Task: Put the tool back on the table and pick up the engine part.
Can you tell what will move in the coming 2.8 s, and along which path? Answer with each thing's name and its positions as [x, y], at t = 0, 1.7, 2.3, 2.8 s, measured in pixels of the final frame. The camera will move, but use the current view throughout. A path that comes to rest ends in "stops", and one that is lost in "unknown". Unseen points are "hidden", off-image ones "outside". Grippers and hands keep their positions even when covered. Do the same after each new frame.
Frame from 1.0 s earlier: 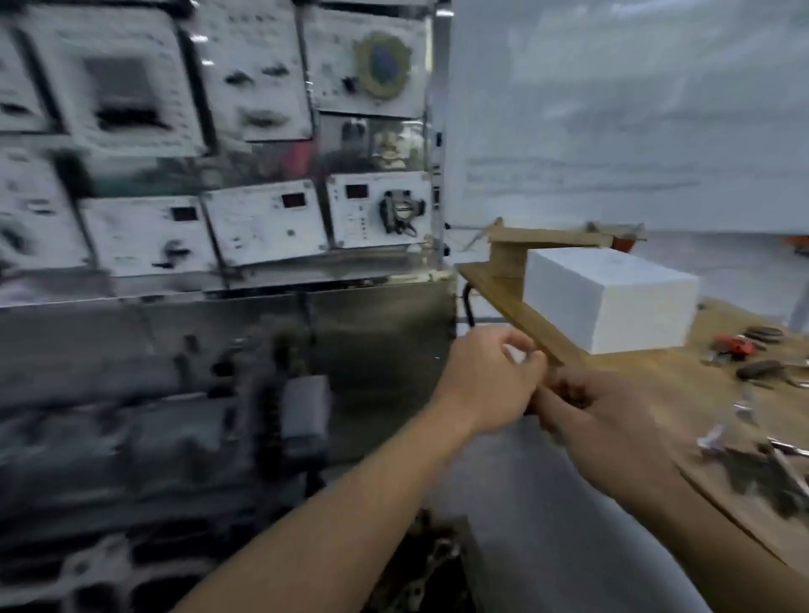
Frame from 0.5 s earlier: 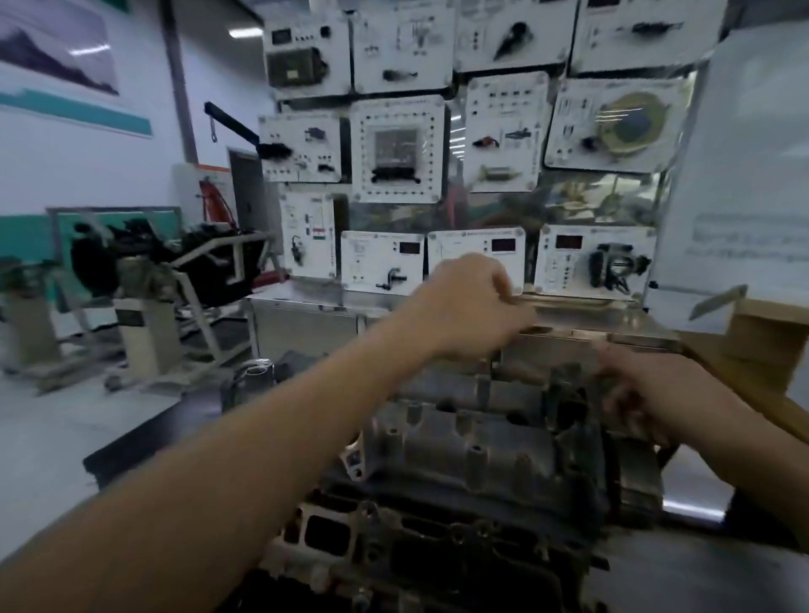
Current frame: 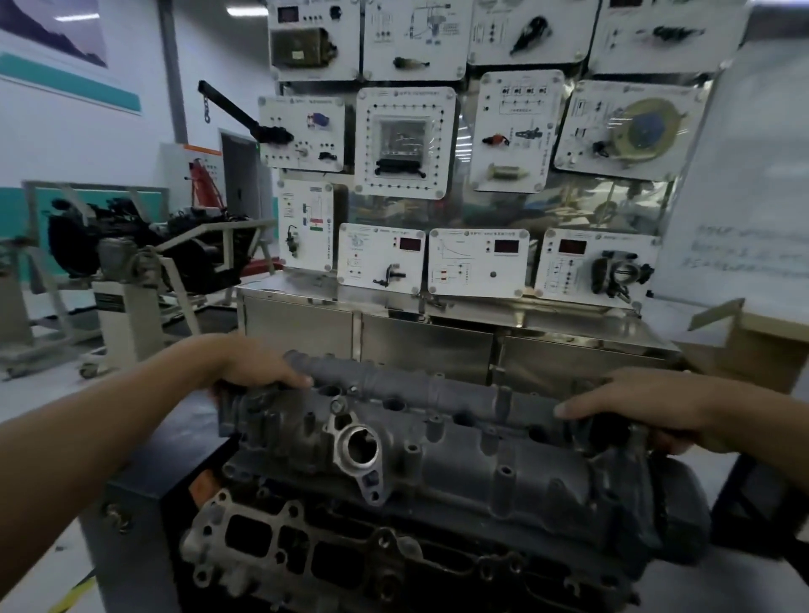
dark gray engine camshaft cover: [445, 445] hidden outside outside

